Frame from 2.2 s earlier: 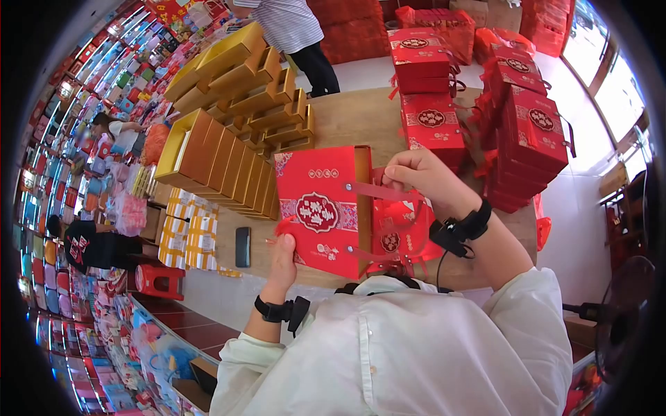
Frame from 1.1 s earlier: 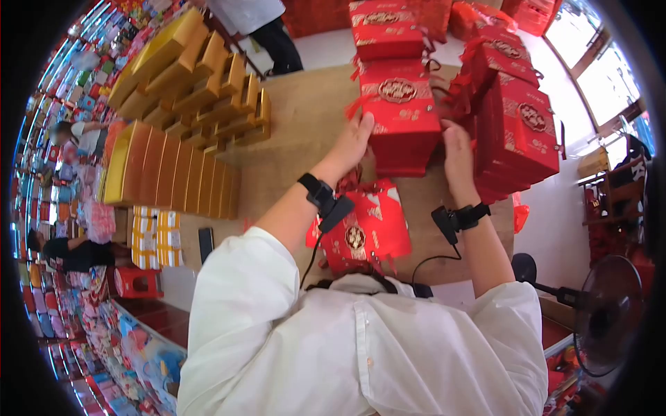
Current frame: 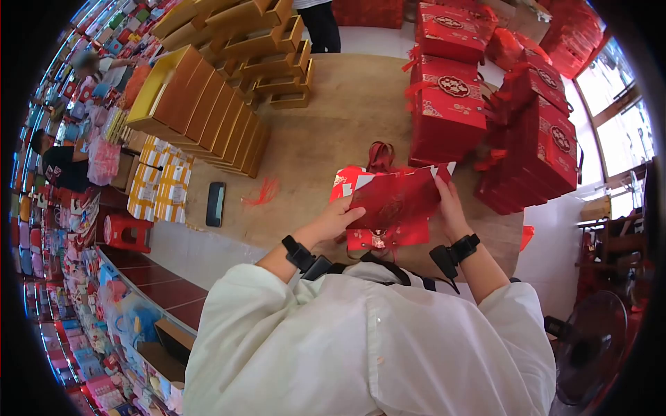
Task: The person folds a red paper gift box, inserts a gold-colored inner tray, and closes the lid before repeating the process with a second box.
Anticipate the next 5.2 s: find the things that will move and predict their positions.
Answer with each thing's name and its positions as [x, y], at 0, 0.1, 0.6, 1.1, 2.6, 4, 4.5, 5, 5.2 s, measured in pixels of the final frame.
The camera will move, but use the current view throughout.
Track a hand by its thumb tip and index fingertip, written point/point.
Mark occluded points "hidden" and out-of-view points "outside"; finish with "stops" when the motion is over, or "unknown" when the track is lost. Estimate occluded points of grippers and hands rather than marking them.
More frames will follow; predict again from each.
red paper gift box: [395, 200] [399, 192] [357, 165] [365, 180] [379, 211] [382, 192] stops
left hand: [364, 210]/[372, 200] [359, 208]/[369, 199] [310, 169]/[301, 141] [331, 185]/[312, 153] [358, 222]/[361, 194] [350, 191]/[350, 177] [354, 195]/[351, 178] [356, 186]/[352, 175] [357, 188]/[351, 177]
right hand: [438, 177]/[436, 174] [440, 165]/[432, 165] [392, 179]/[400, 141] [404, 187]/[405, 160] [404, 224]/[404, 192] [408, 203]/[410, 175] [405, 200]/[407, 176] [406, 193]/[407, 191] [399, 193]/[404, 189]

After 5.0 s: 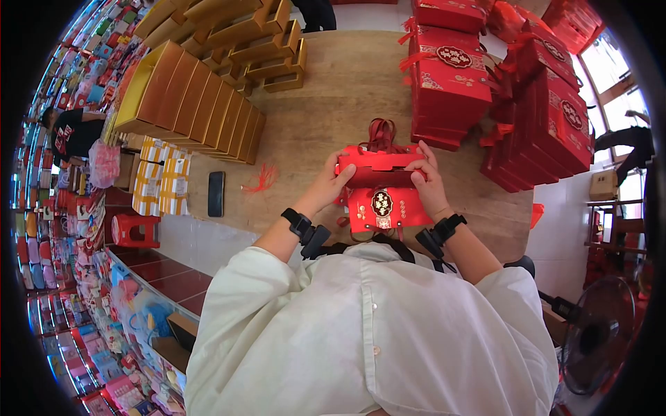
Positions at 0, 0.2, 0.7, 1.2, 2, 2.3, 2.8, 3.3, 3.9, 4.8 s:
red paper gift box: [381, 166] [383, 169] [384, 170] [384, 171] [387, 172] [390, 173] [278, 186] [265, 190] [324, 146] [362, 135]
gold inner tray: [147, 86] [147, 86] [147, 86] [147, 86] [147, 86] [147, 86] [147, 86] [172, 65] [294, 151] [411, 135]
left hand: [354, 167]/[350, 155] [356, 169]/[349, 158] [362, 175]/[351, 161] [362, 177]/[351, 162] [364, 184]/[354, 162] [362, 192]/[354, 163] [223, 225]/[221, 202] [194, 213]/[216, 204] [248, 152]/[273, 168] [305, 152]/[317, 136]
right hand: [408, 173]/[409, 170] [401, 173]/[406, 168] [407, 173]/[416, 157] [410, 175]/[416, 159] [409, 177]/[414, 152] [410, 171]/[417, 156] [196, 111]/[190, 95] [164, 107]/[162, 86] [328, 232]/[347, 219] [421, 127]/[425, 122]

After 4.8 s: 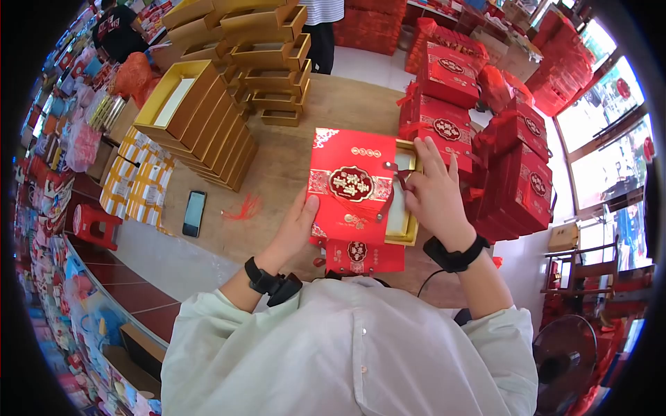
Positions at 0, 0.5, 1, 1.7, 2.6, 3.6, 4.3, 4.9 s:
red paper gift box: [352, 185] [365, 178] [333, 167] [326, 172] [451, 126] stops
red paper gift box: [364, 256] [364, 256] [364, 256] [364, 256] [364, 256] [360, 244] [359, 240] [354, 244]
left hand: [315, 197]/[323, 183] [331, 187]/[339, 178] [294, 182]/[312, 179] [282, 179]/[299, 178] [436, 123]/[434, 122] [332, 250]/[328, 252] [333, 246]/[325, 238] [331, 243]/[325, 232]
right hand: [416, 191]/[420, 187] [423, 191]/[431, 196] [437, 186]/[446, 175] [428, 185]/[425, 180] [474, 164]/[477, 154] [401, 239]/[407, 227] [401, 237]/[405, 230] [398, 239]/[397, 233]

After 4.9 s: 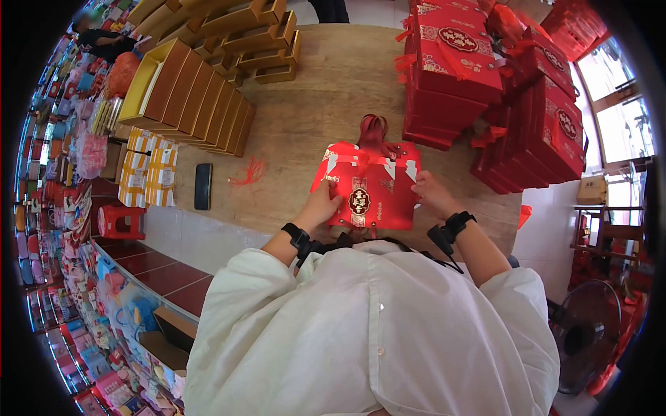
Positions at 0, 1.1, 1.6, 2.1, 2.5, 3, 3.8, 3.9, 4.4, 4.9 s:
red paper gift box: [369, 194] [371, 207] [369, 206] [383, 182] [387, 168] [367, 157] [348, 172] [346, 165] [308, 148] [332, 146]
left hand: [340, 197]/[333, 185] [337, 206]/[342, 199] [336, 205]/[341, 204] [357, 182]/[357, 176] [365, 156]/[364, 152] [347, 147]/[352, 131] [320, 184]/[333, 166] [315, 183]/[325, 163] [287, 147]/[271, 105] [292, 143]/[291, 127]
right hand: [413, 187]/[412, 180] [405, 210]/[401, 197] [405, 207]/[400, 200] [417, 149]/[415, 151] [435, 138]/[422, 135] [425, 151]/[419, 127] [384, 146]/[399, 126] [377, 144]/[399, 127] [366, 120]/[350, 108] [378, 149]/[377, 131]

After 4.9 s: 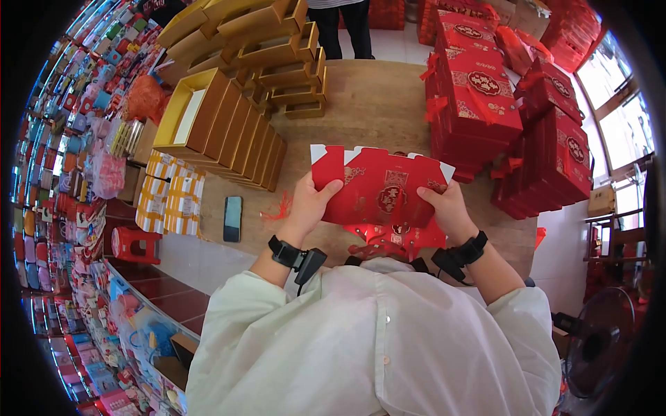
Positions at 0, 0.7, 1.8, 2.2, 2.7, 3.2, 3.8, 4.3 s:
red paper gift box: [381, 187] [391, 215] [389, 214] [395, 213] [391, 211] [390, 212] [393, 211] [398, 213]
left hand: [342, 183]/[338, 167] [362, 220]/[363, 200] [366, 217]/[365, 193] [367, 210]/[366, 194] [371, 208]/[365, 199] [371, 212]/[363, 197] [375, 213]/[365, 198] [377, 211]/[374, 192]
right hand: [420, 189]/[418, 172] [426, 227]/[423, 214] [416, 221]/[416, 201] [426, 212]/[426, 195] [410, 213]/[418, 205] [412, 213]/[419, 203] [413, 214]/[422, 197] [418, 217]/[424, 199]

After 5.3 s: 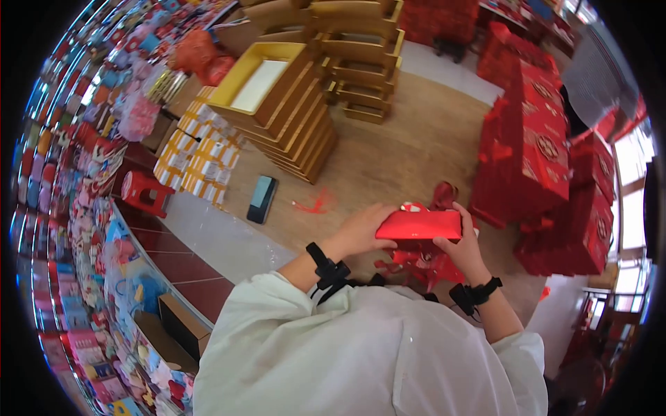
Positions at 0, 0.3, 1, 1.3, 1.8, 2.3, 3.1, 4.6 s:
red paper gift box: [419, 229] [325, 218] [329, 194] [389, 196] [418, 206] [422, 199] [441, 182] [439, 112]
left hand: [390, 244]/[395, 208] [297, 241]/[290, 216] [293, 204]/[314, 217] [352, 195]/[366, 213] [381, 206]/[391, 229] [376, 217]/[392, 227] [383, 204]/[389, 176] [391, 129]/[413, 139]
right hand: [435, 241]/[454, 204] [352, 163]/[354, 137] [442, 216]/[447, 204] [456, 303]/[458, 294] [502, 283]/[505, 273] [481, 260]/[486, 219] [494, 223]/[501, 212] [553, 234]/[551, 226]

